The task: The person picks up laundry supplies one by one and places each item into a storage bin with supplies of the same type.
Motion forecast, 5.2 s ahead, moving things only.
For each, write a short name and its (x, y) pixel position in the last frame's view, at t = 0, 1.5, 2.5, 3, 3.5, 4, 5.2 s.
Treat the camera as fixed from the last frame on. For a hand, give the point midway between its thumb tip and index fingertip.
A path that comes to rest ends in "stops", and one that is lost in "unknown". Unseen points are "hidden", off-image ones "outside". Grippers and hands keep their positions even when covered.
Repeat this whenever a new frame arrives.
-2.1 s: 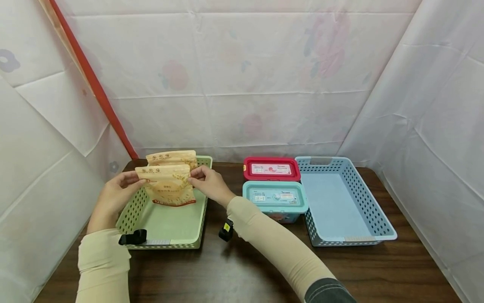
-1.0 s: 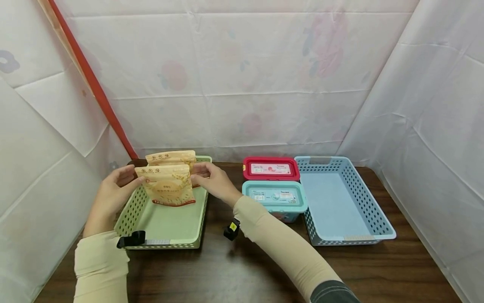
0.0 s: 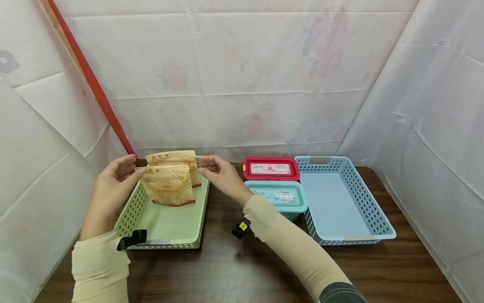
left hand: (131, 162) (189, 172) (211, 181) (227, 186) (234, 186) (238, 187) (240, 189)
right hand: (191, 165) (231, 171) (262, 179) (273, 182) (286, 181) (297, 183) (295, 190)

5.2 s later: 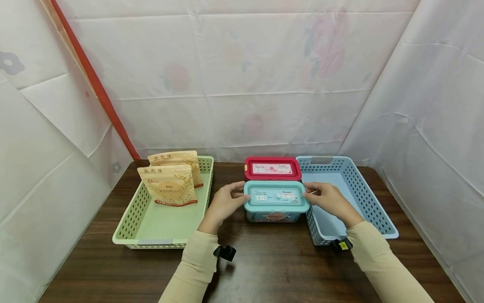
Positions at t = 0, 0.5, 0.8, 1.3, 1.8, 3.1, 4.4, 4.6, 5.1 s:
teal laundry pod box: (276, 200) (276, 201) (273, 201) (271, 203) (266, 205) (259, 207) stops
left hand: (242, 189) (241, 190) (239, 191) (236, 193) (231, 195) (224, 197) stops
right hand: (297, 190) (297, 190) (295, 192) (291, 193) (286, 194) (280, 197) stops

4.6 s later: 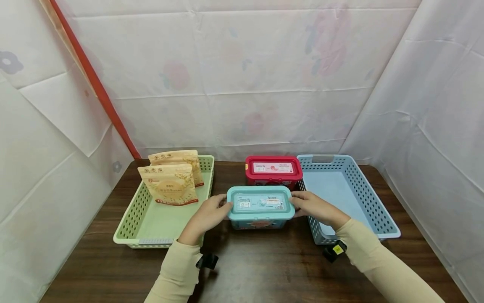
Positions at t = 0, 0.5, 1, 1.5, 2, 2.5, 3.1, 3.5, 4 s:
teal laundry pod box: (260, 207) (261, 207) (260, 206) (262, 201) (264, 195) (267, 191) (276, 185) (285, 181) (298, 179)
left hand: (225, 200) (225, 200) (224, 198) (224, 193) (223, 188) (225, 185) (233, 179) (241, 174) (256, 171)
right hand: (281, 197) (282, 198) (282, 197) (287, 193) (289, 188) (294, 182) (303, 176) (313, 173) (326, 172)

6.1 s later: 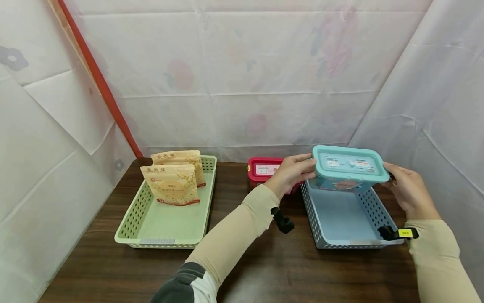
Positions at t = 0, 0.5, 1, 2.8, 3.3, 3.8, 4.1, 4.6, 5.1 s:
teal laundry pod box: (348, 167) (347, 167) (349, 173) (341, 179) stops
left hand: (310, 157) (312, 160) (314, 168) (310, 175) stops

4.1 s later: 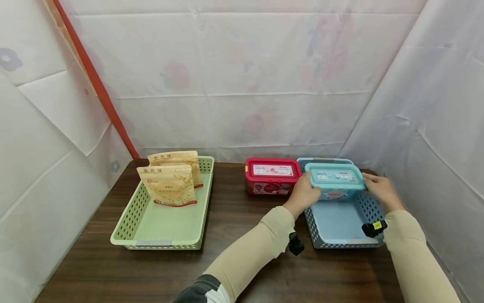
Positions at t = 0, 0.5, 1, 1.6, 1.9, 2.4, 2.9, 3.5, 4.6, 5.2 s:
left hand: (308, 178) (309, 178) (309, 178) (305, 174) (299, 169) (291, 164) (273, 158) (254, 154) (244, 157) (243, 159)
right hand: (358, 174) (359, 176) (365, 173) (362, 167) (355, 166) (339, 165) (321, 164) (304, 163) (293, 163) (291, 163)

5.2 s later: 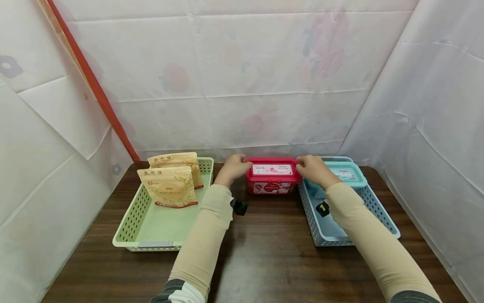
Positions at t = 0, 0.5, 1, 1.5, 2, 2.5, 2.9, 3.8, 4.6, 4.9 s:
red laundry pod box: (272, 175) (272, 175) (272, 175) (272, 175) (271, 176) (267, 181) (263, 184) (258, 188) (256, 198) (256, 199)
left hand: (242, 159) (243, 162) (242, 168) (240, 170) (239, 171) (235, 173) (230, 174) (226, 179) (222, 190) (222, 192)
right hand: (291, 162) (291, 168) (291, 168) (290, 167) (289, 168) (285, 170) (282, 174) (278, 179) (276, 189) (277, 190)

